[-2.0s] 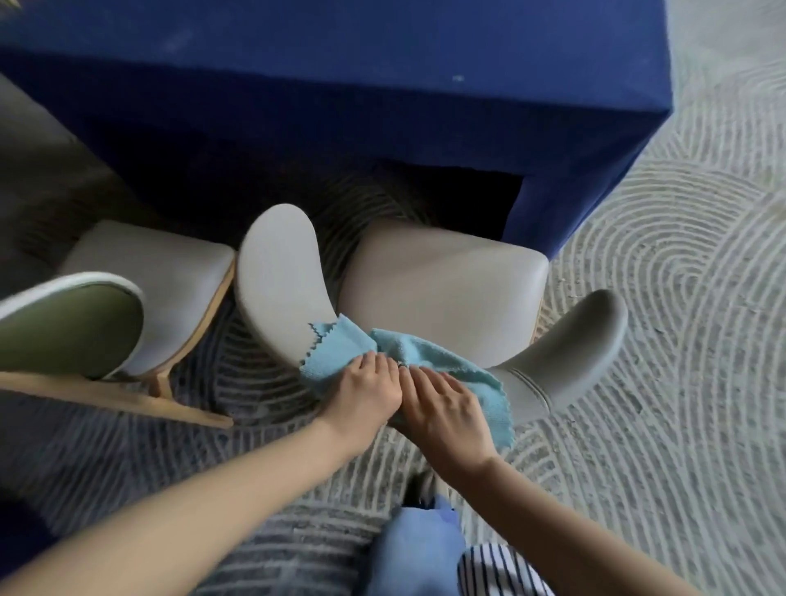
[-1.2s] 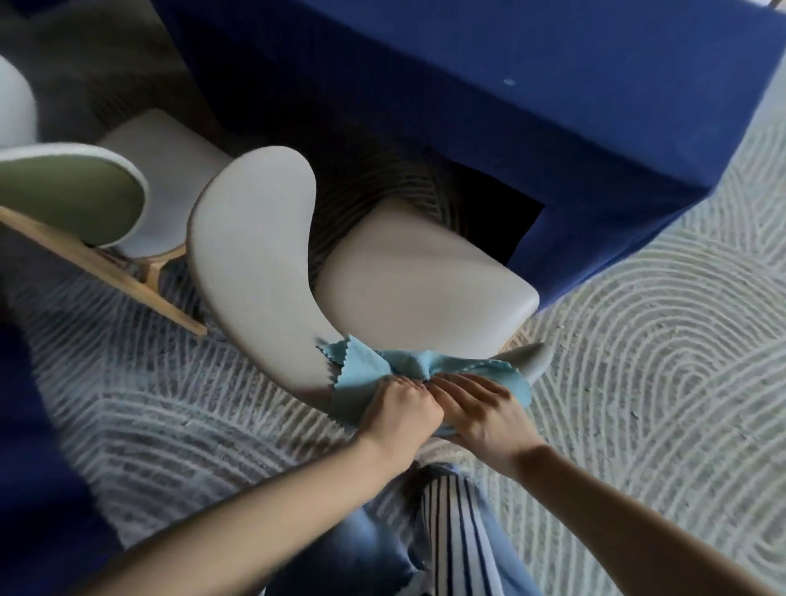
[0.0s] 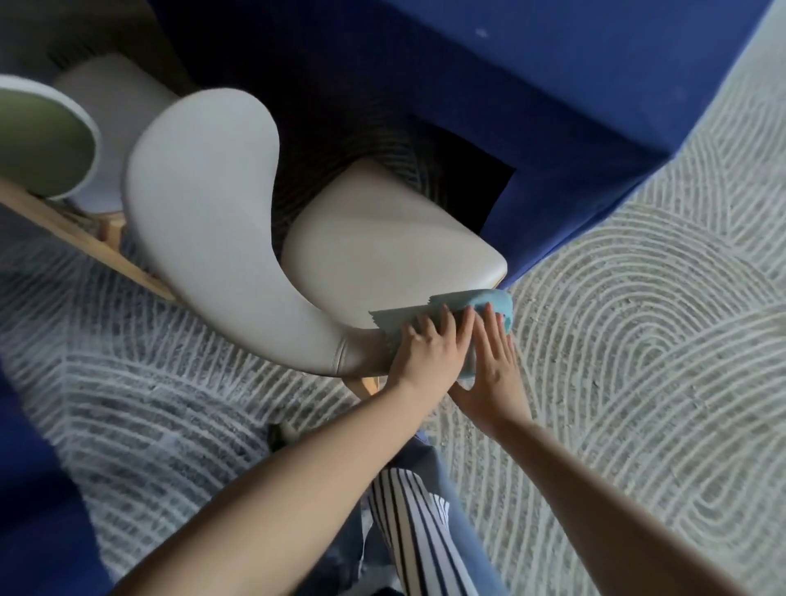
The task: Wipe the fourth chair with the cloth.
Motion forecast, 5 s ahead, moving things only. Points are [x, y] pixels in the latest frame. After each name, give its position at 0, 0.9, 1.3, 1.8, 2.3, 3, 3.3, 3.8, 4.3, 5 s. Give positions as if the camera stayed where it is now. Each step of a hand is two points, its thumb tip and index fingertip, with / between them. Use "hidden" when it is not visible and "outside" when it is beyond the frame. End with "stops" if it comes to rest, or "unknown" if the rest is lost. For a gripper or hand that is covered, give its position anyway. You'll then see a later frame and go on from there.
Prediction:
light blue cleaning cloth: [447, 320] [432, 340] [433, 354] [419, 335] [326, 342] [243, 302] [234, 291] [179, 224] [171, 183] [189, 158]
left hand: [446, 337]/[467, 295] [376, 383]/[410, 338] [459, 387]/[426, 335] [412, 358]/[409, 309] [309, 350]/[309, 327] [227, 299]/[238, 281] [211, 278]/[230, 272] [162, 212]/[180, 205] [149, 174]/[176, 168] [175, 136]/[191, 148]
right hand: [441, 374]/[475, 307] [480, 349]/[501, 313] [453, 369]/[459, 295] [429, 375]/[435, 319] [313, 377]/[347, 338] [223, 323]/[254, 298] [217, 330]/[233, 292] [157, 256]/[176, 227] [139, 202]/[166, 194] [151, 184]/[179, 165]

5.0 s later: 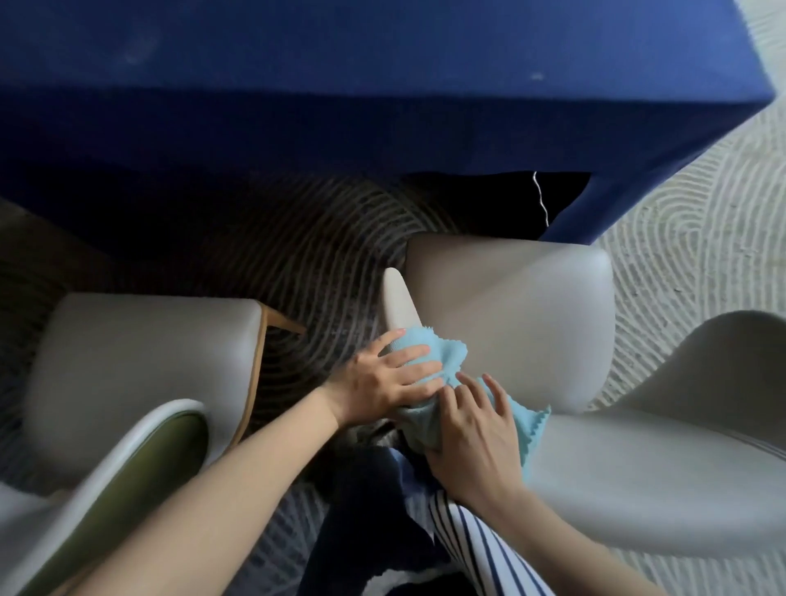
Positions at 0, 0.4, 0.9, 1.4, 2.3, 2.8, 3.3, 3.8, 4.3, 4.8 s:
light blue cleaning cloth: [450, 386] [416, 353] [410, 326] [412, 330] [477, 433] [572, 492] [632, 491] [636, 488] [629, 478] [719, 477]
left hand: [420, 374]/[437, 373] [387, 354]/[411, 334] [371, 317]/[402, 304] [375, 303]/[391, 313] [434, 438]/[449, 433] [557, 493]/[540, 478] [575, 535]/[577, 498] [602, 507]/[595, 487] [629, 498]/[607, 480] [722, 503]/[693, 484]
right hand: [431, 440]/[445, 400] [405, 386]/[418, 375] [390, 344]/[402, 329] [400, 378]/[402, 356] [472, 466]/[489, 440] [564, 517]/[583, 477] [644, 534]/[643, 483] [635, 533]/[641, 483] [646, 517]/[641, 472] [736, 508]/[728, 473]

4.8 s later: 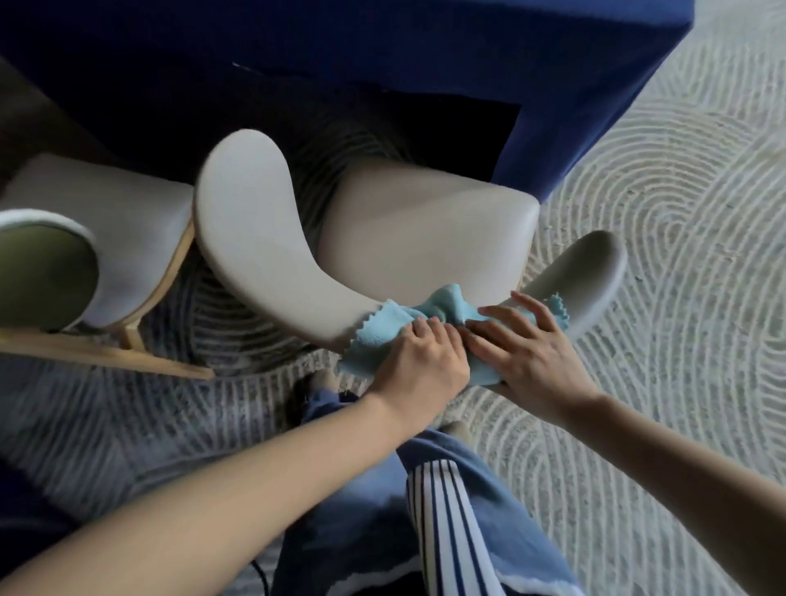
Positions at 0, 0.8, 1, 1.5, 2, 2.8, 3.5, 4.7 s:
light blue cleaning cloth: [452, 332] [523, 318] [528, 312] [564, 281] [578, 272] [536, 318] [377, 324] [247, 222]
left hand: [429, 340]/[427, 334] [505, 366]/[507, 354] [541, 326]/[544, 314] [590, 290]/[589, 278] [572, 291]/[561, 252] [490, 364]/[486, 360] [341, 325]/[362, 309] [212, 210]/[240, 207]
right hand: [473, 373]/[463, 331] [546, 344]/[529, 309] [555, 345]/[535, 304] [589, 303]/[570, 266] [590, 271]/[576, 240] [516, 336]/[523, 310] [367, 362]/[386, 331] [242, 292]/[256, 243]

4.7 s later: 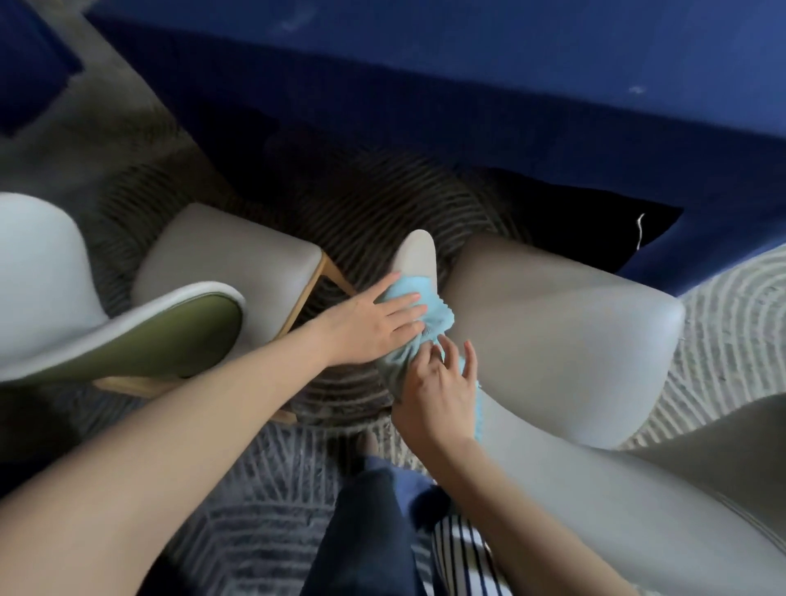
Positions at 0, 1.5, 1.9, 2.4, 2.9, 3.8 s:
light blue cleaning cloth: [424, 338] [415, 260] [415, 259] [410, 249] [404, 310] [471, 434]
left hand: [397, 327]/[413, 316] [414, 238]/[443, 234] [414, 236]/[441, 228] [395, 235]/[428, 223] [387, 296]/[425, 274] [467, 424]/[477, 401]
right hand: [409, 410]/[430, 361] [408, 252]/[417, 252] [417, 244]/[422, 243] [410, 262]/[429, 254] [399, 329]/[431, 293] [488, 486]/[501, 443]

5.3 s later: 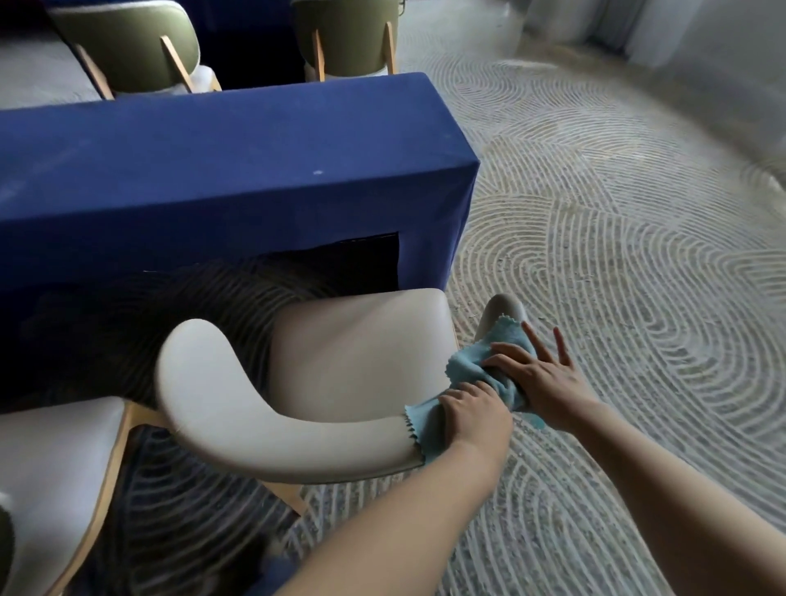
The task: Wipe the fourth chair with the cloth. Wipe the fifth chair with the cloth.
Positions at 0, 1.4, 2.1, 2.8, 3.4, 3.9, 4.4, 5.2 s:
light blue cleaning cloth: [476, 383] [463, 412] [258, 549] outside outside outside outside outside
left hand: [482, 392]/[464, 371] [446, 456]/[459, 444] [229, 566]/[254, 552] unknown
right hand: [498, 393]/[477, 353] [480, 406]/[480, 391] [311, 561]/[290, 544] outside outside outside outside outside

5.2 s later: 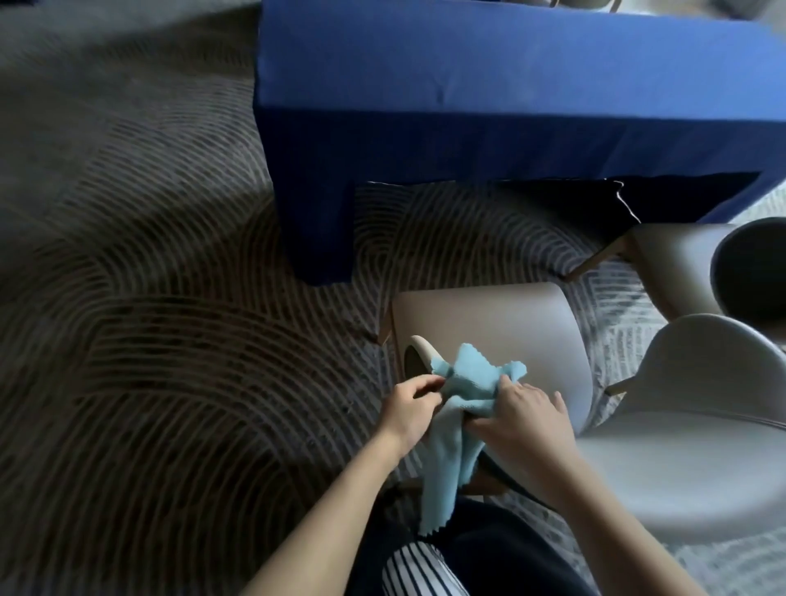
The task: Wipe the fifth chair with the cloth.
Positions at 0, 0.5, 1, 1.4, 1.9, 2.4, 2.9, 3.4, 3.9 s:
light blue cleaning cloth: [462, 412] [467, 426] [468, 397] [446, 388] [439, 371] [461, 394] [508, 435] [566, 479] [667, 492]
left hand: [438, 395]/[449, 384] [441, 382]/[433, 406] [426, 324]/[428, 306] [425, 387]/[465, 370] [423, 361]/[457, 357] [446, 380]/[458, 382] [472, 485]/[500, 471] [573, 543]/[597, 518] [697, 565]/[702, 526]
right hand: [471, 412]/[497, 403] [493, 413]/[533, 419] [468, 409]/[490, 397] [445, 413]/[464, 393] [436, 385]/[450, 362] [475, 464]/[478, 441] [569, 491]/[554, 474] [644, 516]/[641, 485] [741, 508]/[748, 476]

